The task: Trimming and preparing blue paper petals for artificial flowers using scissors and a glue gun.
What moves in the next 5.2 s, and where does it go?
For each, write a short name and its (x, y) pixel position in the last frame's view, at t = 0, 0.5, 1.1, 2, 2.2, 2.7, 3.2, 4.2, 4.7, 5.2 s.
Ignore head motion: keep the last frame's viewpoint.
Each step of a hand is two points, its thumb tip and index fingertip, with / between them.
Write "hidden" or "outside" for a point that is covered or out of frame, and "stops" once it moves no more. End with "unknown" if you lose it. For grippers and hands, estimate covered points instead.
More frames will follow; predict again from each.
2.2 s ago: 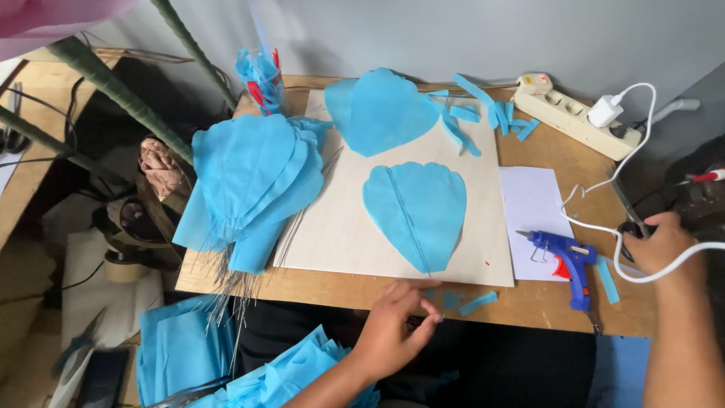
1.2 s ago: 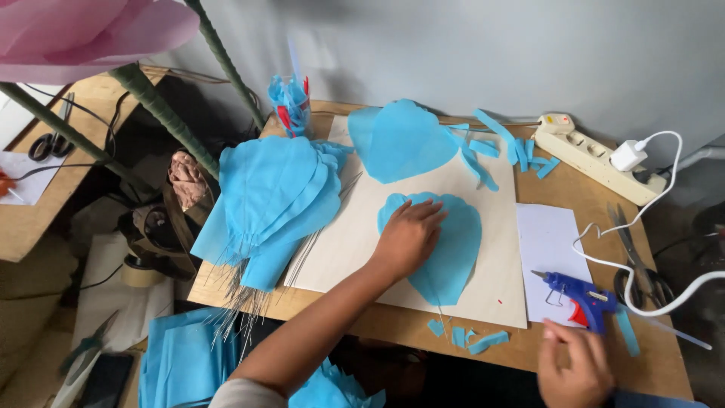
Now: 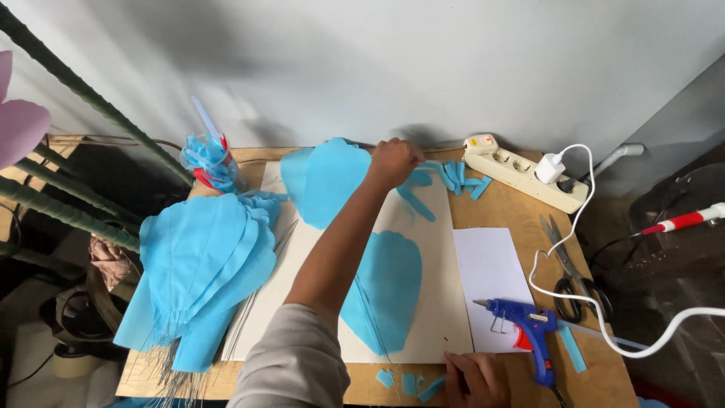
long blue paper strip: (418, 178) (420, 149) (437, 223) (359, 330) (354, 323) (343, 312) (335, 319) (375, 326) (376, 325) (381, 285)
left hand: (416, 157)/(421, 161) (416, 150)/(420, 154) (434, 235)/(433, 236) (367, 304)/(371, 308) (338, 288)/(343, 294) (285, 276)/(297, 267) (276, 277)/(287, 272) (386, 245)/(382, 245) (385, 241)/(384, 241) (375, 213)/(374, 216)
right hand: (450, 357)/(446, 355) (450, 357)/(446, 355) (463, 358)/(458, 348) (396, 344)/(399, 350) (413, 343)/(410, 351) (441, 334)/(440, 324) (441, 341)/(449, 327) outside/(388, 401) (397, 403)/(391, 391) (486, 358)/(477, 362)

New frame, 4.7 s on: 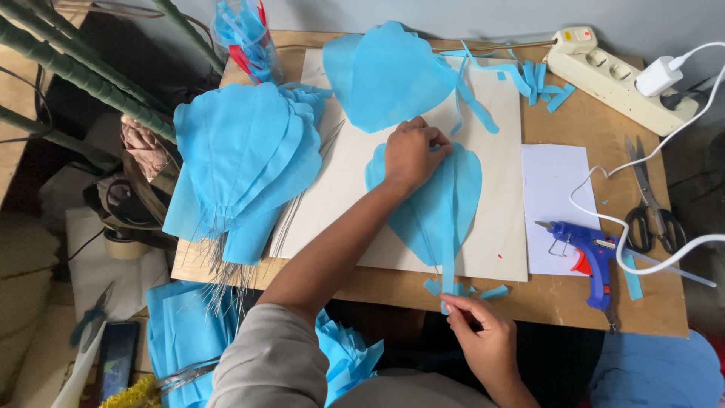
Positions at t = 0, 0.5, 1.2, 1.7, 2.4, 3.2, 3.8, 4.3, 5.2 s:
black-handled scissors: (647, 196) (647, 196) (668, 202) (620, 253) (523, 356) (475, 257) (466, 310) stops
long blue paper strip: (447, 232) (461, 190) (451, 205) (451, 207) (443, 219) (442, 253) (450, 279) stops
left hand: (445, 148)/(444, 147) (454, 107)/(450, 111) (429, 171)/(419, 177) (444, 194)/(432, 192) (446, 193)/(435, 177) (442, 240)/(424, 213) (448, 257)/(430, 231) stops
right hand: (451, 309)/(446, 297) (553, 276)/(543, 278) (665, 236)/(689, 204) (711, 366)/(717, 326) (523, 394)/(509, 346) (440, 284)/(460, 249) (468, 352)/(449, 312) (461, 340)/(453, 308) (457, 342)/(456, 319)

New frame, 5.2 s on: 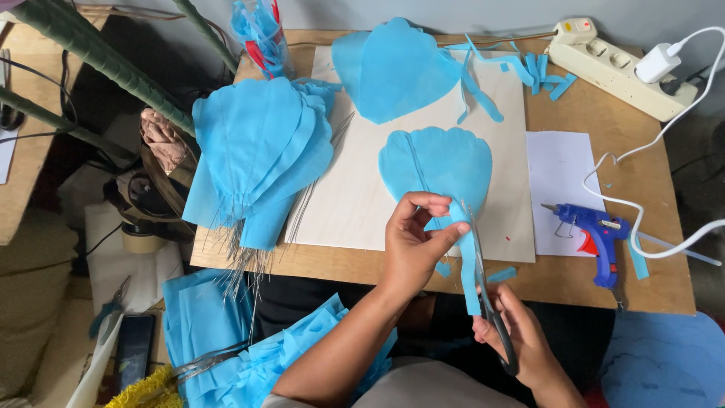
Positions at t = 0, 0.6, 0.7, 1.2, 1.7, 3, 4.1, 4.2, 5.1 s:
black-handled scissors: (484, 290) (485, 291) (485, 291) (487, 291) (554, 302) (491, 292) (496, 287) (499, 290) (513, 306)
long blue paper strip: (467, 252) (468, 250) (468, 250) (469, 246) (492, 261) (479, 267) (464, 270) (458, 272) (425, 277)
left hand: (464, 229)/(447, 207) (467, 228)/(449, 208) (467, 227)/(449, 208) (471, 230)/(453, 209) (497, 292)/(476, 258) (486, 240)/(486, 243) (482, 242)/(480, 243) (481, 244)/(480, 241) (457, 253)/(460, 239)
right hand: (474, 319)/(471, 298) (475, 322)/(474, 298) (477, 321)/(474, 299) (477, 320)/(478, 299) (511, 322)/(533, 293) (472, 323)/(474, 292) (480, 313)/(482, 292) (485, 315)/(487, 292) (513, 341)/(510, 317)

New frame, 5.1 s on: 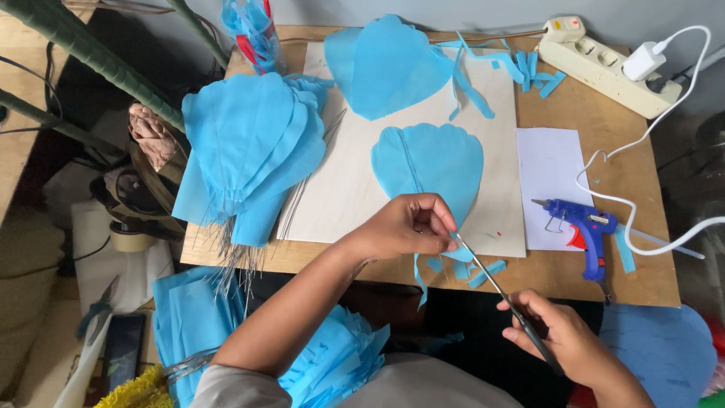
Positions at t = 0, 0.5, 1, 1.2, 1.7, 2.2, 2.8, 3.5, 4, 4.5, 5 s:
black-handled scissors: (505, 299) (510, 306) (683, 335) outside (644, 169) (659, 189) (630, 311) (541, 298) (535, 292) (517, 278) (516, 279)
long blue paper strip: (418, 270) (401, 262) (387, 245) (390, 245) (389, 240) (393, 243) (403, 318) (461, 271) (447, 275) (432, 265) (429, 265)
left hand: (450, 246)/(452, 232) (445, 249)/(452, 232) (403, 198)/(404, 189) (384, 192)/(382, 184) (381, 212)/(388, 203) (392, 213)/(399, 200) (473, 254)/(478, 254) (471, 287)/(466, 288) (459, 278)/(460, 285) (443, 265)/(444, 266) (441, 262)/(444, 265)
right hand: (505, 334)/(502, 310) (519, 349)/(516, 326) (658, 344)/(670, 313) (717, 283)/outside (635, 195)/(659, 181) (644, 224)/(685, 194) (642, 360)/(665, 310) (573, 318)/(565, 284) (573, 315)/(560, 279) (559, 306)/(542, 271) (560, 311)/(540, 270)

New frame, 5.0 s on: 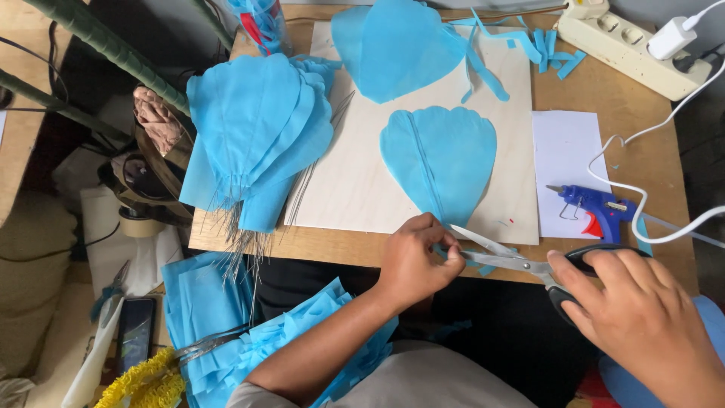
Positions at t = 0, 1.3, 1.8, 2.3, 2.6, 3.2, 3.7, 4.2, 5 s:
black-handled scissors: (530, 266) (538, 268) (547, 264) (541, 267) (535, 267) (538, 265) (528, 270) (527, 269) (533, 265)
long blue paper strip: (441, 252) (448, 253) (432, 250) (441, 254) (438, 252) (427, 246) (426, 247) (423, 245) (437, 255)
left hand: (453, 249)/(456, 252) (462, 249)/(465, 244) (447, 242)/(451, 241) (455, 249)/(456, 246) (451, 250)/(453, 246) (451, 249)/(453, 251) (445, 257)/(440, 261) (442, 250)/(443, 257) (457, 259)/(458, 253)
right hand: (576, 299)/(557, 257) (579, 295)/(565, 259) (585, 294)/(577, 255) (582, 293)/(570, 257) (580, 297)/(566, 259) (581, 297)/(569, 257) (570, 288)/(557, 260) (569, 289)/(555, 259) (578, 295)/(562, 258)

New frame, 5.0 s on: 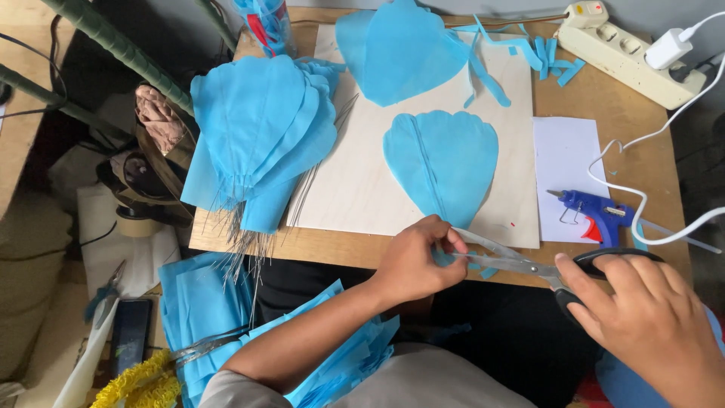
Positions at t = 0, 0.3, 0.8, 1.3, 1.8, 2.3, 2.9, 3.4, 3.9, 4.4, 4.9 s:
black-handled scissors: (537, 269) (535, 269) (542, 270) (540, 270) (536, 268) (540, 270) (540, 270) (540, 270) (563, 271) outside (666, 166)
long blue paper strip: (443, 257) (441, 255) (443, 253) (446, 252) (451, 253) (446, 252) (450, 255) (451, 255) (419, 302) (409, 274) (396, 272)
left hand: (463, 261)/(463, 255) (460, 257)/(461, 258) (443, 229)/(453, 240) (463, 260)/(466, 257) (464, 258)/(462, 258) (462, 256)/(464, 258) (467, 259)/(465, 259) (465, 260)/(465, 258) (466, 242)/(463, 244) (439, 228)/(439, 232) (402, 212)/(408, 226)
right hand: (580, 299)/(566, 261) (577, 301)/(563, 262) (581, 299)/(571, 260) (582, 301)/(570, 262) (576, 298)/(565, 261) (578, 300)/(566, 261) (580, 301)/(567, 262) (579, 301)/(568, 262) (595, 309)/(592, 264) outside (662, 193)/(680, 172)

